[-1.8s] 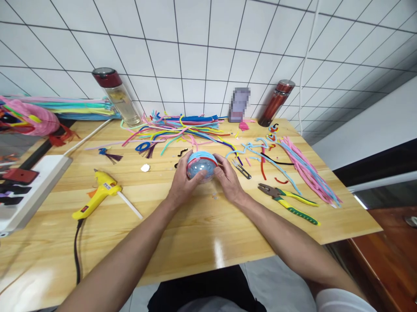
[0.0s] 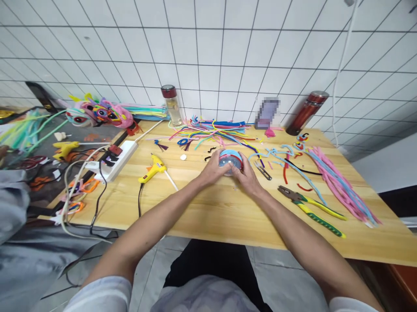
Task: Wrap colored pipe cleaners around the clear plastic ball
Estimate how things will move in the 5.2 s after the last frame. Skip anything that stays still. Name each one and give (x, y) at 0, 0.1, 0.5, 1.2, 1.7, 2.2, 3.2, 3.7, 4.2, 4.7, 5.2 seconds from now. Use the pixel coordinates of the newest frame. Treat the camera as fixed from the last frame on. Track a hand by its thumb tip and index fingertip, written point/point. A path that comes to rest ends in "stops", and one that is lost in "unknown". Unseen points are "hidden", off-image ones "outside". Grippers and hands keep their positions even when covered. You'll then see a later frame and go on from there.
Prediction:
clear plastic ball wrapped in blue and red pipe cleaners: (230, 162) (230, 162) (227, 164) (227, 164) (223, 167) stops
yellow hot glue gun: (154, 168) (154, 168) (154, 168) (154, 168) (154, 168) (154, 168) (154, 165) (149, 160) stops
left hand: (230, 165)/(227, 150) (230, 166)/(227, 151) (221, 158)/(222, 158) (222, 161)/(223, 164) (224, 165)/(222, 158) (229, 183)/(222, 152) (147, 173)/(145, 175) (144, 167)/(144, 163) (227, 165)/(216, 152) (231, 177)/(216, 153) (229, 177)/(215, 152)
right hand: (231, 167)/(236, 152) (227, 169)/(236, 152) (222, 174)/(233, 153) (221, 180)/(232, 153) (219, 182)/(229, 154) (227, 172)/(232, 154) (225, 171)/(230, 155) (224, 171)/(230, 155) (227, 170)/(231, 154) (233, 166)/(230, 154) (232, 168)/(230, 152)

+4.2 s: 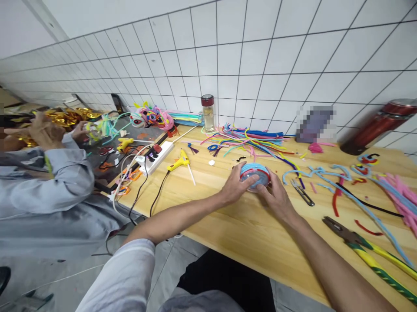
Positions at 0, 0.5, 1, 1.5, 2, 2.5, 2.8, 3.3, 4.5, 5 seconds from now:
clear plastic ball wrapped in blue and red pipe cleaners: (255, 177) (254, 178) (253, 178) (252, 179) (254, 179) (254, 178) (255, 178) (255, 179) (256, 179) (266, 158)
left hand: (258, 178)/(246, 162) (261, 192)/(246, 163) (258, 191)/(245, 162) (257, 190)/(244, 162) (260, 191)/(245, 163) (261, 190)/(247, 164) (261, 190)/(249, 164) (239, 165)/(244, 161) (263, 195)/(252, 164) (238, 164)/(239, 160)
right hand: (257, 183)/(263, 167) (265, 180)/(262, 166) (263, 182)/(263, 165) (263, 182)/(262, 165) (266, 179)/(263, 166) (269, 179)/(266, 166) (267, 180)/(264, 166) (283, 174)/(275, 169) (262, 166)/(261, 169) (276, 145)/(275, 148)

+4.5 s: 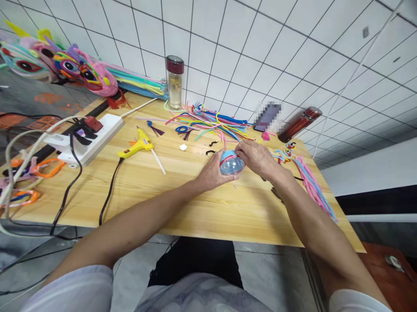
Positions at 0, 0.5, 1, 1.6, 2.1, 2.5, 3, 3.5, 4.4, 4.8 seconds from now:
clear plastic ball wrapped in blue and red pipe cleaners: (231, 163) (240, 143) (228, 156) (229, 156) (232, 159) stops
left hand: (237, 177)/(226, 149) (215, 149)/(213, 145) (227, 159)/(220, 146) (229, 162)/(220, 143) (232, 166)/(223, 147) (233, 169)/(225, 148) (233, 170)/(223, 146) (233, 170)/(222, 146) (232, 164)/(220, 145) (236, 162)/(223, 142)
right hand: (237, 151)/(234, 154) (250, 132)/(248, 135) (236, 143)/(234, 146) (241, 160)/(241, 147) (239, 164)/(239, 151) (239, 165)/(239, 151) (243, 162)/(242, 151) (248, 160)/(242, 151) (252, 159)/(242, 152) (252, 157)/(245, 152)

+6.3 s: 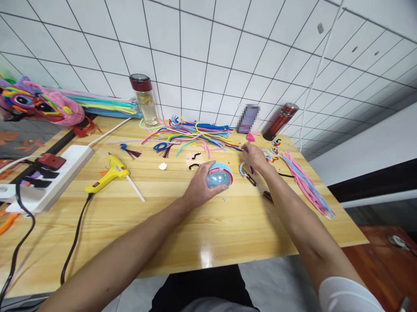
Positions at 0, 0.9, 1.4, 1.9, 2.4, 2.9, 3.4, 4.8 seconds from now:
red pipe cleaner: (268, 175) (268, 175) (268, 174) (274, 165) (279, 152) (227, 166) (225, 173) (228, 178)
left hand: (226, 187)/(216, 163) (224, 185)/(214, 161) (223, 185)/(215, 162) (223, 184)/(215, 162) (224, 186)/(215, 162) (226, 192)/(217, 164) (224, 186)/(210, 157) (222, 184)/(206, 155)
right hand: (244, 151)/(240, 149) (271, 164)/(268, 164) (267, 179)/(268, 183) (284, 168)/(285, 166) (295, 167)/(294, 163) (244, 170)/(242, 169) (240, 173)/(241, 174) (242, 177)/(236, 175)

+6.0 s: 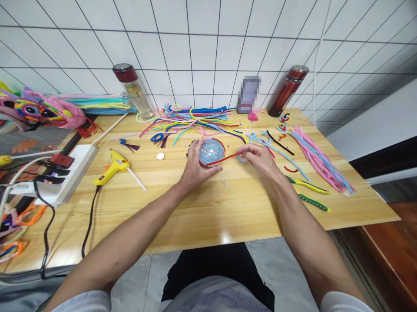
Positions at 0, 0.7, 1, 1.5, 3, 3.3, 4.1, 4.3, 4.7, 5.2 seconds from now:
left hand: (219, 167)/(204, 140) (210, 155)/(200, 138) (210, 154)/(201, 138) (214, 157)/(204, 137) (218, 161)/(202, 137) (219, 163)/(205, 138) (209, 160)/(209, 140) (209, 159)/(209, 140) (209, 156)/(208, 140) (207, 155)/(205, 140)
right hand: (242, 155)/(236, 153) (229, 152)/(230, 145) (224, 155)/(224, 151) (221, 154)/(222, 155) (221, 154)/(221, 156) (219, 157)/(218, 159) (222, 157)/(222, 159) (222, 156)/(222, 158) (223, 154)/(224, 156) (224, 152)/(225, 154)

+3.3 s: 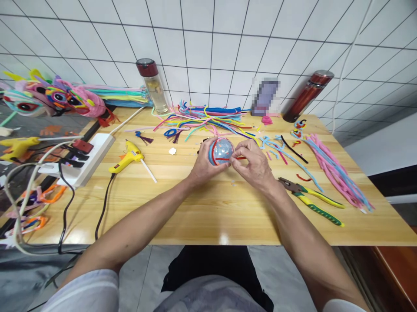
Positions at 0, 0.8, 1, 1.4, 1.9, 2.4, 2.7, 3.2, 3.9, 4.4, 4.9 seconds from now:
clear plastic ball wrapped in blue and red pipe cleaners: (221, 152) (223, 153) (224, 153) (224, 154) (226, 154) (226, 152) (225, 151) (226, 151) (228, 149) stops
red pipe cleaner: (229, 159) (230, 159) (232, 158) (232, 157) (232, 154) (231, 149) (229, 147) (228, 152) (229, 155) (228, 154) (231, 152)
left hand: (231, 164)/(218, 138) (221, 160)/(222, 139) (221, 159)/(222, 139) (222, 156)/(221, 140) (220, 154)/(218, 139) (217, 150)/(221, 139) (214, 149)/(220, 139) (214, 151)/(221, 137) (214, 151)/(218, 142) (214, 147)/(218, 141) (217, 148)/(223, 141)
right hand: (232, 158)/(231, 159) (234, 158)/(234, 160) (235, 157)/(235, 159) (236, 155)/(237, 157) (237, 153)/(238, 155) (241, 150)/(241, 151) (242, 149)/(243, 150) (243, 153)/(241, 145) (244, 154)/(237, 139) (242, 152)/(237, 136) (245, 154)/(241, 140)

